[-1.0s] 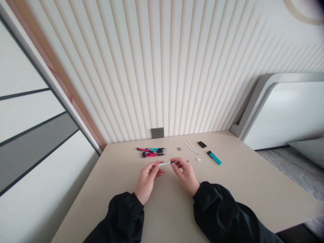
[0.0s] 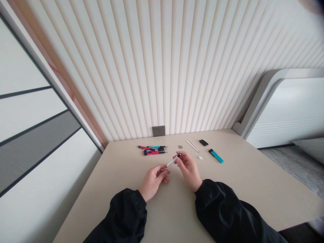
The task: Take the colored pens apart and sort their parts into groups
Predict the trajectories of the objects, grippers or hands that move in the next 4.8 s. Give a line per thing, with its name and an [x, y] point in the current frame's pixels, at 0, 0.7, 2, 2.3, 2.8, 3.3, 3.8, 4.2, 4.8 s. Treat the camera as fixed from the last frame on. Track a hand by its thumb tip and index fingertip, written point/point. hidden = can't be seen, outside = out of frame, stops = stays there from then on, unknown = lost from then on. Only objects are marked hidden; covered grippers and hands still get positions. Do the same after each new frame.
white pen barrel with black clip: [173, 161] [173, 166] [220, 143] [224, 150] [219, 154] stops
left hand: [168, 171]/[169, 168] [167, 170]/[168, 168] [169, 172]/[171, 173] [169, 172]/[171, 174] [169, 172]/[172, 174] [169, 171]/[171, 172] [169, 171]/[171, 173] [170, 174]/[170, 168] [172, 181]/[173, 167]
right hand: [178, 159]/[177, 153] [175, 164]/[173, 155] [217, 143]/[219, 139] [221, 149]/[220, 148] [220, 152]/[219, 151] [219, 149]/[216, 147] [201, 158]/[197, 158] [195, 161]/[190, 159] [175, 180]/[172, 178]

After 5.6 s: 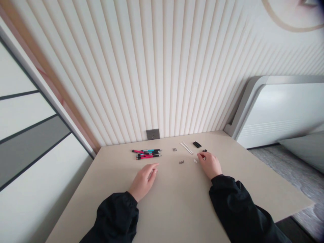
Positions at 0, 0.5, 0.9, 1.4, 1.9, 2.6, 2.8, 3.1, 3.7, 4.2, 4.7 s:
small white pen plunger: [188, 166] [198, 159] stops
red pen barrel with black clip: [138, 152] hidden hidden hidden [145, 167] hidden hidden hidden hidden hidden hidden
black pen grip section: [147, 153] hidden hidden hidden [153, 166] [162, 177] stops
silver pen tip: hidden hidden hidden hidden [159, 165] [164, 170] [166, 172] [169, 174] [169, 175] [169, 176] hidden
left hand: [155, 171]/[159, 164] [138, 157]/[145, 149] [137, 158]/[144, 151] [139, 159]/[142, 158] [146, 169]/[151, 165] [155, 180]/[162, 176] [156, 180]/[161, 176] [156, 179]/[160, 174] [157, 180]/[158, 177] stops
right hand: [199, 154]/[199, 158] [199, 157]/[200, 163] [200, 156]/[200, 161] [176, 165]/[174, 167] [160, 174]/[161, 180] [165, 174]/[166, 184] [165, 174]/[166, 183] [164, 177]/[163, 175] [165, 176]/[165, 179] [165, 177]/[166, 178] [165, 177]/[163, 175]

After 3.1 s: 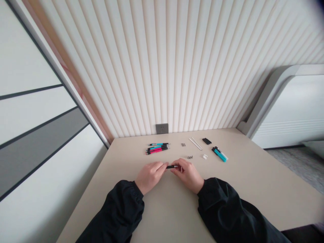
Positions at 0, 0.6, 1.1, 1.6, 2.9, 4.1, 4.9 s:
black pen grip section: [171, 167] [170, 168] [170, 168] [169, 168] [182, 159] [194, 152] hidden
small metal spring: hidden hidden hidden hidden [171, 159] [186, 149] [187, 145]
left hand: [165, 170]/[168, 166] [166, 171]/[167, 168] [166, 170]/[167, 168] [166, 171]/[167, 169] [159, 166]/[161, 167] [161, 165]/[161, 166] [161, 161]/[161, 163]
right hand: [173, 168]/[172, 167] [174, 168]/[173, 170] [174, 169]/[175, 169] [173, 169]/[171, 167] [179, 160]/[180, 160] [189, 150]/[189, 152] [190, 144]/[191, 147]

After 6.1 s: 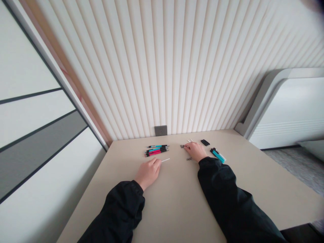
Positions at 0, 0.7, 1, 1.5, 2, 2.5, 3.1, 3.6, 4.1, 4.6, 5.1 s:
white ink refill: [165, 160] [166, 160] [166, 161] [166, 161] [170, 164] [200, 144] [196, 144] stops
left hand: [160, 164]/[160, 166] [160, 164]/[161, 166] [161, 165]/[161, 166] [161, 166]/[162, 166] [162, 167]/[162, 168] [162, 167]/[161, 169] [162, 168]/[161, 171] [162, 168]/[161, 171] [162, 168]/[161, 172] [162, 168]/[162, 171] [159, 163]/[162, 157]
right hand: [185, 147]/[185, 148] [187, 145]/[185, 146] [185, 149]/[179, 142] [176, 163]/[171, 158] [179, 161]/[178, 162] [205, 146]/[206, 150] [198, 148]/[201, 151] [197, 148]/[199, 150] [197, 148]/[196, 150] [196, 147]/[196, 148] [184, 154]/[181, 149]

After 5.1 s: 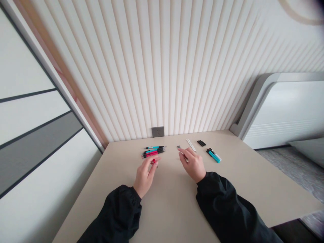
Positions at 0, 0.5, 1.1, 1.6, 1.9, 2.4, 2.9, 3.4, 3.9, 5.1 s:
red pen barrel with black clip: [154, 161] [156, 162] [158, 164] [165, 172] [168, 172] [190, 147] [224, 152] [221, 153] [219, 155] [219, 155]
black pen grip section: [186, 159] [175, 169] [175, 170] [174, 174] [177, 175] hidden hidden hidden [163, 171] [163, 170]
left hand: [157, 164]/[159, 158] [153, 161]/[152, 159] [156, 163]/[153, 160] [164, 174]/[168, 171] [166, 177]/[173, 171] [166, 180]/[173, 179] [168, 181]/[174, 182] [170, 179]/[175, 180] [165, 172]/[165, 174] [163, 172]/[166, 172]
right hand: [181, 154]/[178, 150] [169, 167]/[166, 165] [168, 169]/[167, 169] [169, 174]/[163, 167] [173, 175]/[162, 168] [195, 152]/[192, 150] [222, 151]/[222, 153] [216, 148]/[212, 144] [166, 165]/[160, 165] [167, 170]/[166, 167]

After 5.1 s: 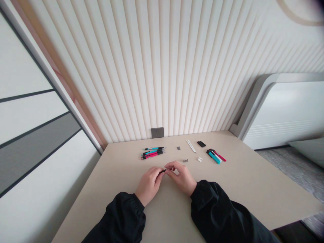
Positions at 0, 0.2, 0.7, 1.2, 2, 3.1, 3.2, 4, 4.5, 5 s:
black pen grip section: [163, 171] [163, 171] [164, 170] [163, 169] [163, 171] [167, 173] [167, 172] [204, 143] [205, 143] hidden
silver pen tip: [167, 169] [168, 170] [168, 168] [186, 152] [189, 159] hidden hidden [188, 160] stops
left hand: [163, 174]/[166, 174] [164, 174]/[166, 173] [163, 173]/[166, 174] [163, 173]/[164, 174] [164, 174]/[166, 171] [167, 176]/[168, 173] [167, 174]/[167, 171] [154, 158]/[156, 155] [153, 158]/[156, 155] [153, 159]/[154, 159]
right hand: [167, 171]/[166, 169] [168, 168]/[166, 171] [169, 169]/[166, 168] [187, 155]/[184, 155] [191, 160]/[187, 158] [173, 175]/[170, 173] [174, 172]/[171, 171] [210, 143]/[209, 146] [211, 145]/[209, 146] [198, 145]/[195, 143]

